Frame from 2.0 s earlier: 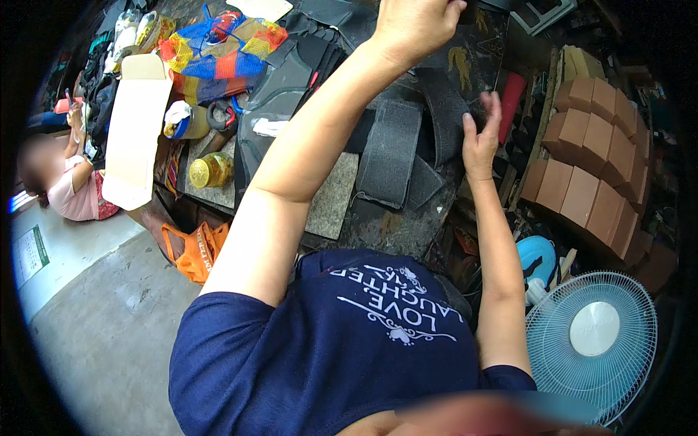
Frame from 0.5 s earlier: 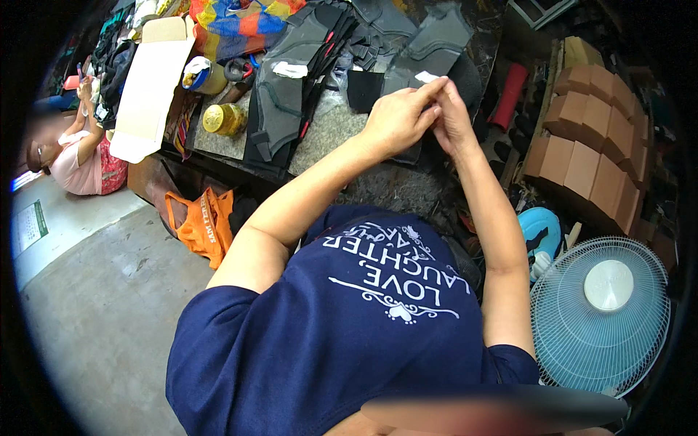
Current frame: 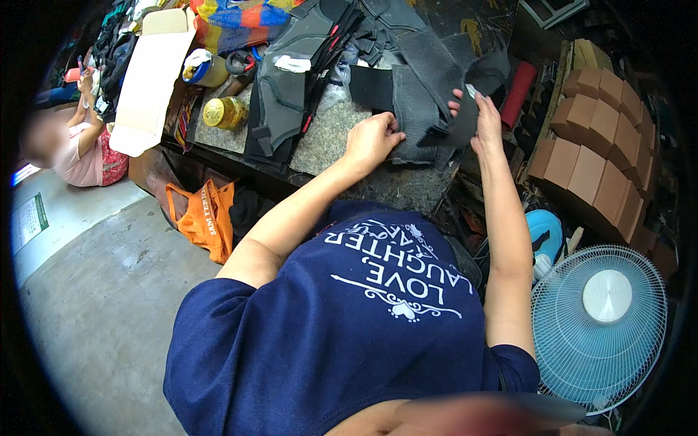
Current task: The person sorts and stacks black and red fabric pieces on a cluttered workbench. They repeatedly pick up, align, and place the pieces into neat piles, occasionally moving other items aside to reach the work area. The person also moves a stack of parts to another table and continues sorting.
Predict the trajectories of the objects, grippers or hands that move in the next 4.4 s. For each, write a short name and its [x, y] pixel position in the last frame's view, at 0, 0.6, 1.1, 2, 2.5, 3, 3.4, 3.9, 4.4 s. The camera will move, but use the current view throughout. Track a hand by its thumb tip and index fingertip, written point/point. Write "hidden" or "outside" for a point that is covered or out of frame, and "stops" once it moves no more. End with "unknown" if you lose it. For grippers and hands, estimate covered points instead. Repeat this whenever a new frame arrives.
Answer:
gray and black shoe upper with white label: [480, 93] [478, 113] [453, 113] [390, 82] [293, 58] [283, 69] stops
black fabric lining piece: [414, 114] [407, 145] [402, 144] [377, 152] [284, 133] hidden hidden hidden hidden
left hand: [404, 139]/[390, 129] [372, 154]/[375, 159] [379, 125]/[381, 130] [362, 62]/[379, 49] [274, 92]/[252, 50] [276, 60]/[242, 22] outside [355, 3]/outside outside
right hand: [478, 92]/[467, 88] [475, 88]/[460, 93] [451, 85]/[438, 83] [428, 60]/[404, 78] outside [461, 73]/[459, 58] [450, 86]/[449, 69] [451, 93]/[453, 76] [450, 96]/[453, 79]

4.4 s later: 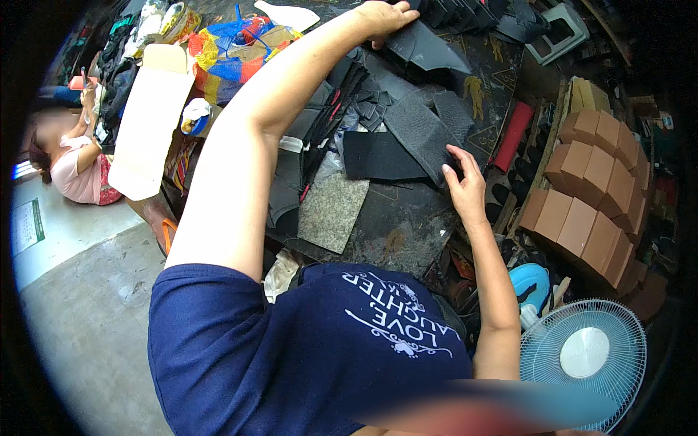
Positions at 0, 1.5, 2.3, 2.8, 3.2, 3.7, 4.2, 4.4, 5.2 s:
red and black shoe upper: [420, 46] [498, 207] [443, 191] [425, 153] [419, 154] [396, 171] [281, 135] stops
black fabric lining piece: [420, 133] [413, 159] [402, 139] [393, 115] [387, 105] [351, 83] hidden hidden hidden
left hand: [377, 38]/[412, 12] [444, 145]/[448, 113] [409, 191]/[414, 159] [395, 132]/[403, 131] [399, 140]/[410, 137] [378, 180]/[361, 109] [259, 124]/[247, 115] [271, 131]/[246, 105] [397, 42]/[422, 29]
right hand: [447, 165]/[451, 148] [498, 184]/[488, 167] [453, 168]/[445, 160] [431, 134]/[441, 120] [443, 124]/[439, 126] [445, 144]/[423, 116] [412, 172]/[404, 151] [419, 169]/[411, 151] [443, 189]/[437, 173]

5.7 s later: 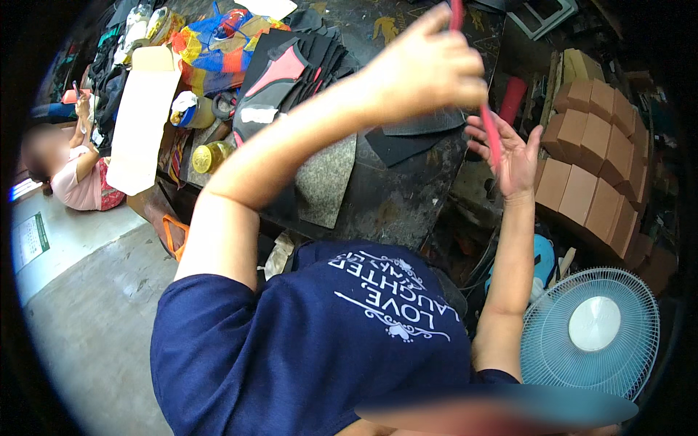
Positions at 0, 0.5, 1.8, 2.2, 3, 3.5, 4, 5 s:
red and black shoe upper: [478, 93] [510, 158] [439, 130] [434, 143] [281, 115] [266, 102] [280, 62] [657, 166]
black fabric lining piece: [414, 131] [414, 131] [391, 99] [403, 81] hidden hidden hidden hidden
loose stack of black and red shoe uppers: [284, 98] [284, 98] [284, 98] [284, 98] [299, 120] [292, 105] [309, 84] [616, 152]
left hand: [452, 90]/[465, 89] [414, 82]/[441, 57] [431, 114]/[444, 115] [410, 148]/[410, 111] [272, 127]/[256, 111] [259, 119]/[281, 128] [284, 94]/[290, 83] [322, 190]/[323, 173]
right hand: [536, 127]/[483, 114] [507, 162]/[506, 154] [469, 117]/[465, 125] [478, 102]/[459, 80] [296, 150]/[318, 139] [274, 147]/[302, 133] [315, 107]/[325, 94] [658, 172]/[647, 140]

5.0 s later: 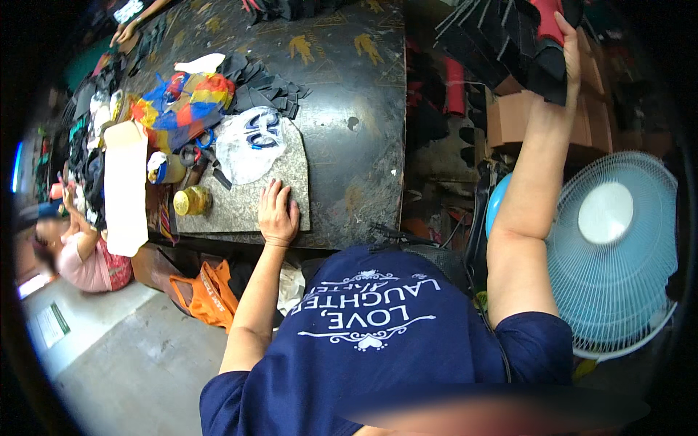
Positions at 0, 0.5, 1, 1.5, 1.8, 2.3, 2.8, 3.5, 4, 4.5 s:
red and black shoe upper: [554, 11] outside [335, 76] [344, 76] [332, 67] [308, 55] [306, 57] [288, 55] [303, 28] outside
loose stack of black and red shoe uppers: [518, 33] outside [334, 90] [340, 88] [328, 77] [309, 67] [310, 70] [301, 54] [324, 31] outside
left hand: [292, 201]/[287, 186] [293, 200]/[287, 186] [295, 200]/[289, 186] [300, 199]/[291, 185] [302, 202]/[290, 188] [299, 204]/[278, 186] [300, 181]/[273, 170] [344, 159]/[320, 152] [341, 164]/[317, 156] [340, 152]/[319, 142]
right hand: [564, 20]/[536, 1] outside [360, 95]/[356, 90] [370, 104]/[365, 93] [361, 86]/[354, 75] [338, 70]/[330, 65] [336, 71]/[333, 65] [329, 57]/[318, 52] [347, 32]/[331, 33] outside

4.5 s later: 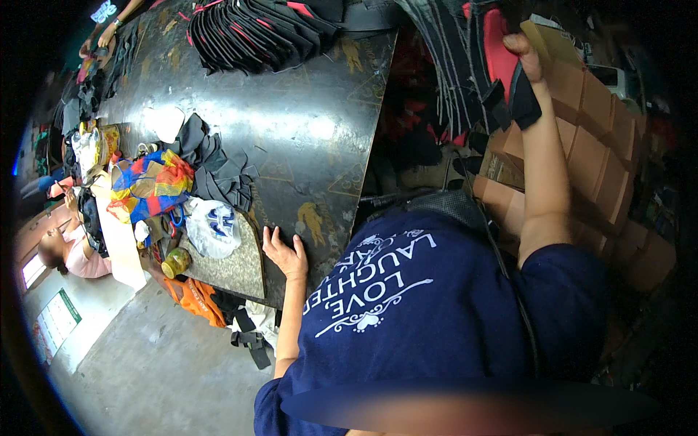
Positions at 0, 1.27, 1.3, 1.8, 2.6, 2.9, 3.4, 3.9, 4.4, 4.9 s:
loose stack of black and red shoe uppers: [480, 54] [541, 0] outside outside outside hidden hidden hidden hidden hidden
bundle of shoe uppers tied with pink string: [260, 31] [260, 31] [260, 31] [260, 31] [260, 31] [260, 31] [260, 31] [260, 31] [260, 31] [234, 53]
left hand: [295, 233]/[275, 224] [348, 151]/[318, 133] [347, 151]/[318, 133] [342, 106]/[322, 101] [329, 92]/[308, 97] [331, 90]/[309, 97] [340, 113]/[322, 129] outside outside [238, 35]/[257, 67]
right hand: [487, 41]/[474, 23] [582, 39]/[548, 9] [583, 34]/[549, 5] outside outside unknown

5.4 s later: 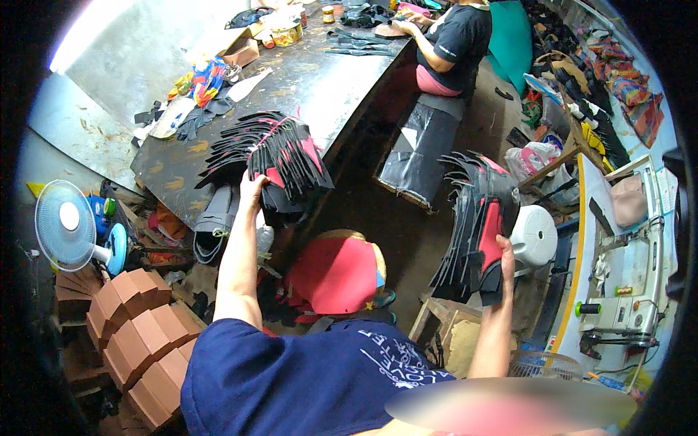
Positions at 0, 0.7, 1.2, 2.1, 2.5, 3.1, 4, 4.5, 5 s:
red and black shoe upper: [502, 194] [533, 156] [366, 83] [414, 90] [529, 125] [580, 148] [574, 98] [586, 97] [601, 91]
loose stack of black and red shoe uppers: [478, 218] [507, 181] [372, 102] [427, 89] [535, 126] [583, 151] [575, 99] [586, 97] [598, 91]
bundle of shoe uppers tied with pink string: [267, 153] [266, 153] [264, 160] [351, 108] [458, 104] [533, 114] [539, 72] [555, 69] [576, 73]
left hand: [267, 176]/[260, 166] [259, 169]/[253, 163] [256, 186]/[250, 178] [342, 128]/[348, 129] [449, 123]/[443, 117] [522, 112]/[516, 110] [528, 68]/[527, 68] [546, 64]/[543, 63] [567, 58]/[568, 59]
right hand: [498, 235]/[486, 227] [524, 195]/[513, 187] [385, 108]/[382, 100] [443, 116]/[421, 96] [549, 157]/[538, 135] [583, 166]/[581, 157] [580, 108]/[577, 105] [590, 104]/[589, 102] [594, 92]/[599, 97]

